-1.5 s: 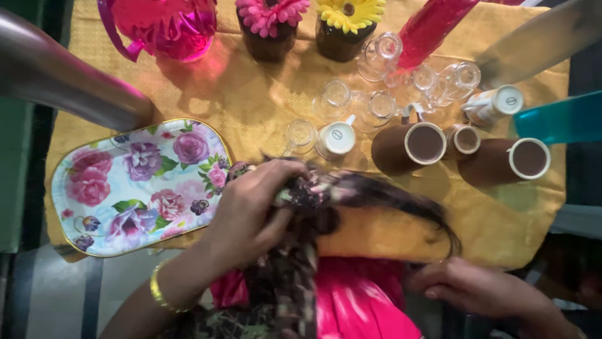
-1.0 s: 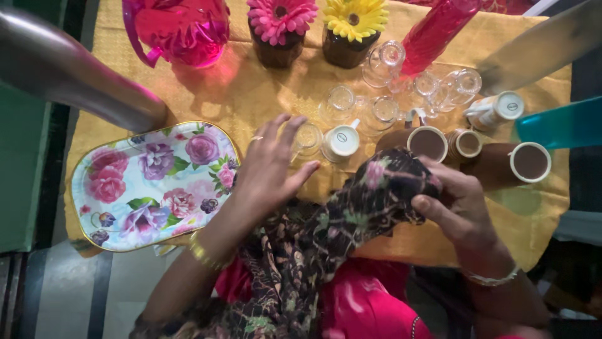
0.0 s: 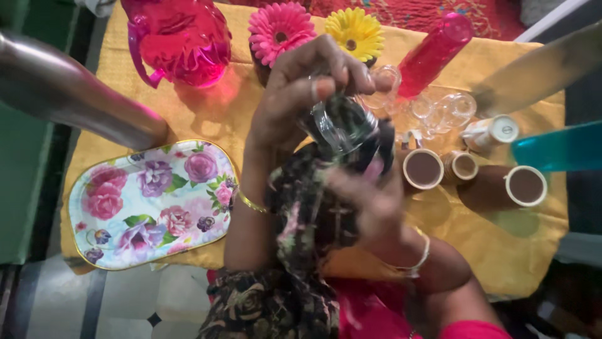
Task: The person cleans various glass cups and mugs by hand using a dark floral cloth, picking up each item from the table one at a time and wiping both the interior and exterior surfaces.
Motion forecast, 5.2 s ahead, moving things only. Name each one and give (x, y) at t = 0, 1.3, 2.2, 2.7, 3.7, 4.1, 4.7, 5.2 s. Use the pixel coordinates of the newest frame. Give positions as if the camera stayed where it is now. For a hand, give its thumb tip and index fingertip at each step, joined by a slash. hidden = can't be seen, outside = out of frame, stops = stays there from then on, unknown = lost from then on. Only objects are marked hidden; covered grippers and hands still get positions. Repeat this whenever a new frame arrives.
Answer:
dark floral cloth: (320, 193) (320, 211) (334, 174) (333, 166) (329, 162) (341, 155) (345, 143) (324, 209)
clear glass cup with handle: (339, 121) (320, 153) (353, 93) (333, 81) (338, 76) (325, 92) (340, 67) (300, 141)
left hand: (331, 90)/(345, 84) (331, 86)/(354, 95) (341, 42)/(359, 37) (334, 33)/(347, 32) (323, 27)/(346, 30) (311, 55)/(348, 35) (334, 52)/(328, 24) (323, 149)/(297, 128)
right hand: (332, 177)/(341, 147) (306, 212)/(315, 174) (331, 136)/(338, 110) (324, 129)/(329, 106) (328, 122)/(333, 92) (342, 118)/(346, 85) (331, 110)/(336, 68) (325, 184)/(318, 163)

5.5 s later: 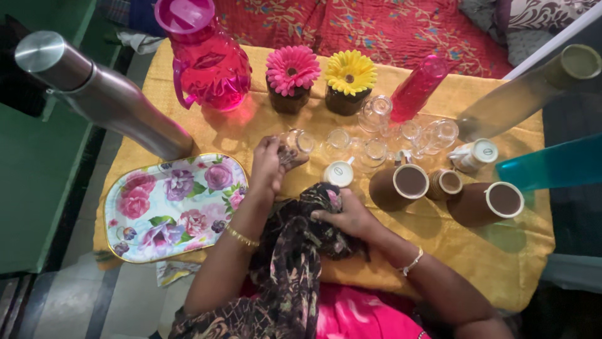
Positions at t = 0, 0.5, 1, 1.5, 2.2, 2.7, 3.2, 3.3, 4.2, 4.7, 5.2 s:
dark floral cloth: (306, 231) (309, 228) (318, 273) (367, 256) (359, 231) (348, 229) (344, 232) (344, 231) (341, 235) (357, 212) (360, 211)
white mug with orange and blue stripes: (339, 175) (339, 175) (339, 175) (339, 175) (346, 176) (361, 162) (353, 173) (356, 168) (355, 164) (364, 148) (363, 156)
left hand: (279, 135)/(283, 137) (275, 141)/(278, 134) (279, 163)/(268, 143) (312, 282)/(296, 287) (349, 174)/(338, 154) (369, 156)/(372, 144) (355, 156)/(361, 154) (350, 158)/(360, 149) (348, 153)/(363, 135) (351, 151)/(360, 124) (356, 155)/(360, 133)
right hand: (313, 215)/(313, 200) (317, 213)/(316, 200) (368, 287)/(373, 262) (375, 230)/(376, 221) (358, 201)/(359, 182) (344, 192)/(345, 180) (342, 198)/(343, 185) (344, 196)/(348, 179) (343, 189)/(350, 173) (361, 179)/(370, 158) (375, 176)/(371, 158)

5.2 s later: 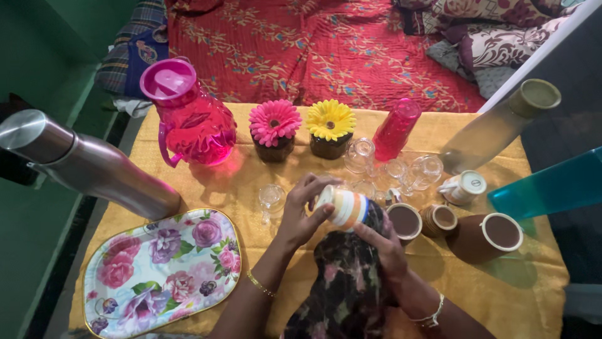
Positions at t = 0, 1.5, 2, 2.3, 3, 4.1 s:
dark floral cloth: (346, 264) (339, 278) (345, 269) (349, 261) (344, 266) (333, 282)
white mug with orange and blue stripes: (341, 207) (329, 212) (334, 210) (318, 211) (334, 204) (319, 216)
left hand: (334, 207)/(336, 185) (321, 196)/(331, 186) (314, 187)/(340, 193) (316, 193)/(326, 195) (335, 217)/(326, 204) (324, 206)/(322, 206)
right hand: (356, 225)/(350, 208) (341, 236)/(338, 214) (347, 233)/(351, 217) (348, 234)/(353, 214) (345, 227)/(347, 209) (323, 244)/(323, 229)

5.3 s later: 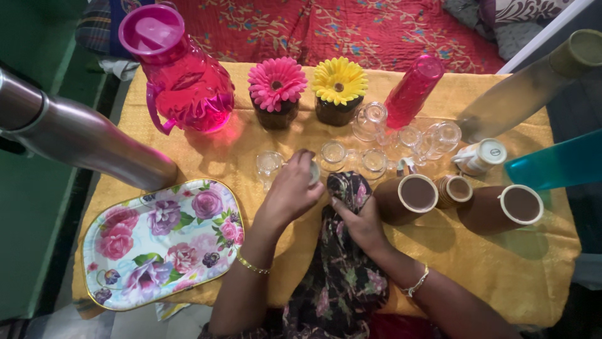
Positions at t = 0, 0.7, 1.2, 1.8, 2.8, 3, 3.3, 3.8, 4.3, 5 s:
dark floral cloth: (340, 245) (339, 240) (357, 213) (371, 182) (373, 184) (355, 190) (353, 184) (356, 185) (359, 189) (355, 192)
clear glass cup with handle: (333, 155) (336, 152) (327, 98) (331, 89) (349, 102) (348, 89) (341, 90) (331, 96) (328, 101) (326, 119)
left hand: (322, 183)/(310, 155) (338, 174)/(326, 134) (329, 119)/(302, 80) (340, 126)/(311, 49) (358, 123)/(337, 62) (339, 108)/(320, 54) (335, 110)/(321, 56) (317, 99)/(310, 57) (296, 92)/(320, 62) (315, 130)/(320, 59)
right hand: (334, 201)/(339, 190) (333, 200)/(336, 192) (348, 190)/(371, 164) (377, 155)/(383, 137) (387, 130)/(420, 115) (342, 166)/(366, 160) (374, 156)/(373, 125) (383, 135)/(381, 104) (377, 127)/(389, 108) (359, 126)/(367, 119)

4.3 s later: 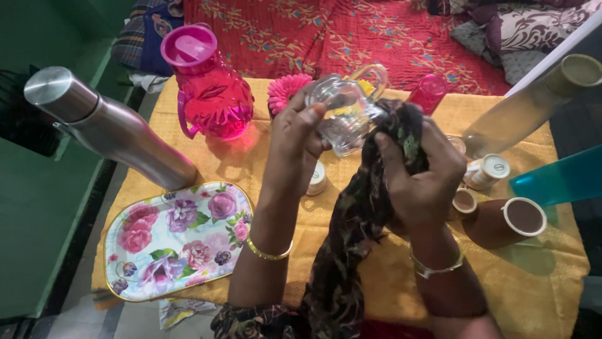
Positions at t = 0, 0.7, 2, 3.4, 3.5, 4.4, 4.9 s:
dark floral cloth: (367, 193) (362, 198) (349, 216) (349, 215) (345, 214) (348, 222) (348, 223)
clear glass cup with handle: (342, 113) (341, 126) (324, 139) (334, 132) (336, 120) (348, 143) (331, 131)
left hand: (314, 107)/(335, 84) (329, 140)/(335, 81) (320, 118)/(321, 102) (330, 103)/(327, 79) (320, 97)/(330, 82) (309, 105)/(341, 81) (356, 114)/(338, 86)
right hand: (383, 138)/(393, 122) (367, 139)/(374, 133) (346, 149)/(356, 136) (354, 152)/(356, 141) (347, 157)/(345, 150) (349, 144)/(345, 146) (350, 151)/(367, 140)

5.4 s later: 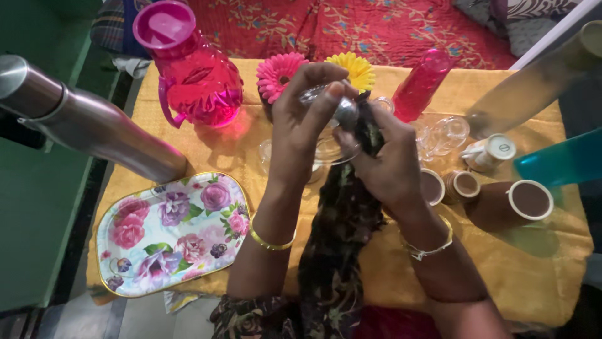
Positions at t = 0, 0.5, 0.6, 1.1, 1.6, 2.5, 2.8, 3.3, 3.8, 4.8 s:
dark floral cloth: (346, 207) (348, 192) (351, 187) (333, 203) (332, 225) (321, 233) (324, 229) (343, 216) (343, 230) (351, 272)
clear glass cup with handle: (329, 122) (312, 111) (302, 105) (329, 107) (331, 140) (323, 157) (333, 155) (354, 135) (344, 136) (341, 149)
left hand: (336, 88)/(340, 80) (286, 73)/(305, 69) (266, 72)/(288, 66) (315, 87)/(319, 74) (326, 97)/(329, 110) (322, 113)/(331, 94) (329, 115)/(349, 106) (366, 159)/(353, 113) (341, 145)/(341, 129) (395, 186)/(403, 153)
right hand: (338, 133)/(345, 106) (338, 135)/(345, 115) (347, 127)/(355, 110) (342, 155)/(333, 120) (328, 178)/(328, 145) (300, 196)/(314, 161) (323, 192)/(333, 162) (347, 167)/(354, 149) (346, 188)/(356, 170) (344, 241)/(339, 222)

